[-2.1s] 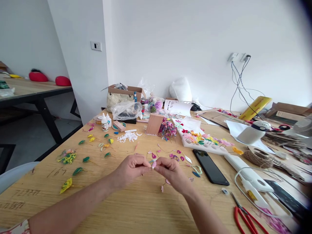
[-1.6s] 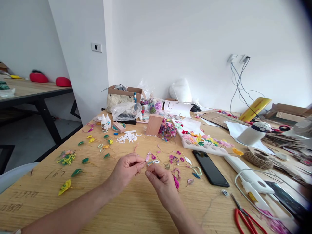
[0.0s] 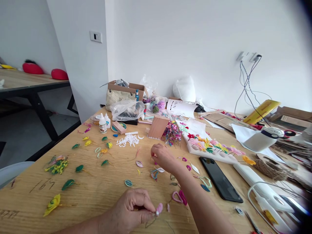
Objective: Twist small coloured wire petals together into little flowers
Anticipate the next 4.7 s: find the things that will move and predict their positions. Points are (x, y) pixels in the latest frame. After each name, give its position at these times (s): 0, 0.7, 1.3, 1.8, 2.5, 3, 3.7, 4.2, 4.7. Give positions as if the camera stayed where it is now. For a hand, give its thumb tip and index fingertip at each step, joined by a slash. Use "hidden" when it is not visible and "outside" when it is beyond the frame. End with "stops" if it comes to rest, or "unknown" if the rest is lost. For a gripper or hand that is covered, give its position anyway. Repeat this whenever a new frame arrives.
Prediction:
pink wire flower with pearl centre: (158, 210) (156, 201) (146, 174) (144, 177) (144, 178) (144, 177) (144, 175) (147, 181) (147, 183)
small pink wire petal: hidden (163, 159) (150, 180) (144, 182) (148, 186) (147, 185) hidden hidden hidden
left hand: (160, 214)/(160, 222) (158, 204)/(155, 210) (147, 178)/(147, 183) (145, 181)/(145, 186) (146, 183)/(145, 188) (146, 182)/(144, 189) (144, 181)/(145, 183) (148, 186)/(149, 191) (150, 189)/(151, 193)
right hand: (155, 156)/(152, 159) (164, 150)/(162, 151) (153, 180)/(151, 185) (148, 181)/(144, 186) (153, 186)/(150, 187) (152, 185)/(147, 191) (146, 196)/(147, 202) (151, 191)/(148, 197) (149, 186)/(147, 194)

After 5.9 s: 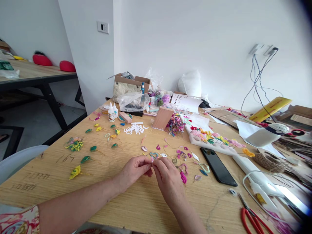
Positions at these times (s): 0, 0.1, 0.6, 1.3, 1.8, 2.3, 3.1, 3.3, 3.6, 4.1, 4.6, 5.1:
pink wire flower with pearl centre: (152, 161) (152, 161) (152, 162) (152, 163) hidden hidden hidden (151, 161) (151, 157) (157, 176) (150, 154) (155, 166)
left hand: (155, 165)/(156, 169) (156, 166)/(156, 169) (155, 167)/(157, 168) (152, 170)/(157, 167) (154, 167)/(156, 169) (154, 167)/(157, 167) (153, 166)/(156, 170) (152, 163)/(155, 167) (151, 160)/(152, 165) (153, 173)/(156, 179) (148, 157)/(150, 160) (152, 166)/(154, 171)
right hand: (154, 164)/(152, 168) (154, 164)/(152, 169) (154, 165)/(151, 169) (153, 165)/(151, 169) (153, 165)/(150, 169) (152, 166)/(151, 170) (154, 166)/(152, 170) (156, 164)/(153, 162) (157, 165)/(155, 170) (156, 165)/(155, 172) (151, 170)/(149, 177) (157, 157)/(156, 165)

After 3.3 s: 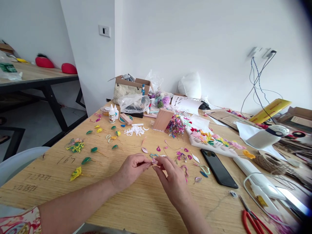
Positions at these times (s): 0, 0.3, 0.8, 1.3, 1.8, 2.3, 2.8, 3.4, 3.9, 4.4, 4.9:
pink wire flower with pearl centre: (152, 162) (151, 158) (158, 178) (150, 156) (156, 167) (157, 173) (149, 163) (149, 155) (150, 154) (154, 163) (145, 149)
left hand: (153, 164)/(156, 168) (151, 161)/(152, 166) (153, 174)/(156, 181) (148, 158)/(151, 162) (153, 168)/(154, 172) (153, 171)/(156, 177) (150, 164)/(152, 171) (147, 158)/(149, 164) (148, 156)/(150, 161) (151, 164)/(153, 169) (142, 150)/(147, 152)
right hand: (156, 165)/(154, 163) (157, 166)/(156, 172) (157, 166)/(156, 173) (151, 171)/(150, 178) (157, 159)/(156, 166) (157, 161)/(157, 169) (153, 172)/(150, 178) (150, 173)/(146, 176) (152, 165)/(151, 173) (153, 155)/(154, 163) (146, 163)/(145, 170)

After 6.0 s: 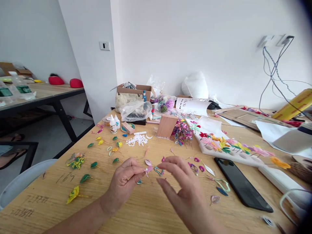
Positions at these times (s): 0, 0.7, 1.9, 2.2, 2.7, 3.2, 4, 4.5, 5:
pink wire flower with pearl centre: (148, 170) (147, 170) (154, 177) (159, 185) (159, 186) (151, 172) (151, 170) (154, 177) (147, 163)
small pale pink wire petal: hidden hidden hidden hidden hidden (162, 167) (154, 165) (153, 164) (171, 154)
left hand: (145, 173)/(151, 174) (144, 173)/(151, 174) (153, 182)/(156, 186) (158, 188)/(159, 197) (159, 187)/(159, 196) (150, 176)/(151, 179) (149, 173)/(151, 175) (154, 179)/(157, 182) (146, 167)/(148, 169)
right hand: (163, 175)/(159, 169) (148, 175)/(146, 176) (189, 154)/(183, 153) (182, 157)/(178, 158) (186, 156)/(181, 156) (163, 161)/(165, 165) (156, 166)/(153, 161) (151, 170)/(150, 167) (169, 155)/(169, 157)

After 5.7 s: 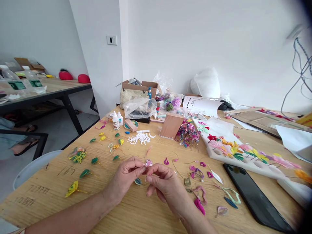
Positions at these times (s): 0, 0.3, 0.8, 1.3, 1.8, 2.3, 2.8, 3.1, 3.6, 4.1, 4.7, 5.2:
pink wire flower with pearl centre: (147, 165) (148, 165) (148, 169) (149, 170) (147, 164) (147, 164) (147, 164) (158, 191) (148, 173) (145, 163) (147, 175) (148, 189)
left hand: (146, 168)/(149, 171) (146, 168)/(149, 169) (148, 171)/(151, 175) (149, 173)/(152, 178) (144, 166)/(146, 171) (148, 176)/(152, 182) (143, 167)/(147, 172) (152, 186)/(157, 193) (147, 177)/(153, 182) (142, 166)/(145, 171) (142, 177)/(143, 176) (144, 189)/(143, 191)
right hand: (145, 175)/(149, 177) (148, 173)/(149, 175) (152, 168)/(151, 174) (153, 168)/(151, 173) (151, 168)/(152, 170) (151, 178)/(150, 187) (149, 180)/(148, 190) (155, 172)/(155, 182) (151, 182)/(148, 190) (147, 177)/(150, 189) (158, 184)/(156, 184) (198, 163)/(190, 158)

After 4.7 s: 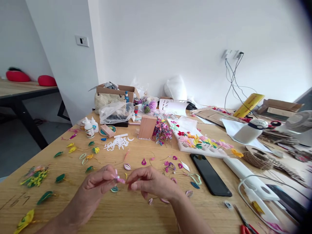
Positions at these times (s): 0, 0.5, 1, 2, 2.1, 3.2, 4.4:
pink wire flower with pearl centre: (119, 179) (120, 192) (122, 197) (131, 190) (130, 188) stops
small pale pink wire petal: hidden hidden hidden (132, 172) (130, 176) (131, 174) (126, 182)
left hand: (115, 182)/(115, 181) (117, 194)/(114, 196) (119, 196)/(119, 200) (127, 187)/(131, 184) (128, 188)/(132, 187) (123, 186)/(130, 188) (125, 188)/(129, 187)
right hand: (131, 185)/(130, 186) (171, 158)/(164, 154) (172, 156)/(170, 157) (140, 177)/(133, 181) (139, 180)/(132, 184) (132, 174)/(133, 177) (128, 182)/(129, 185)

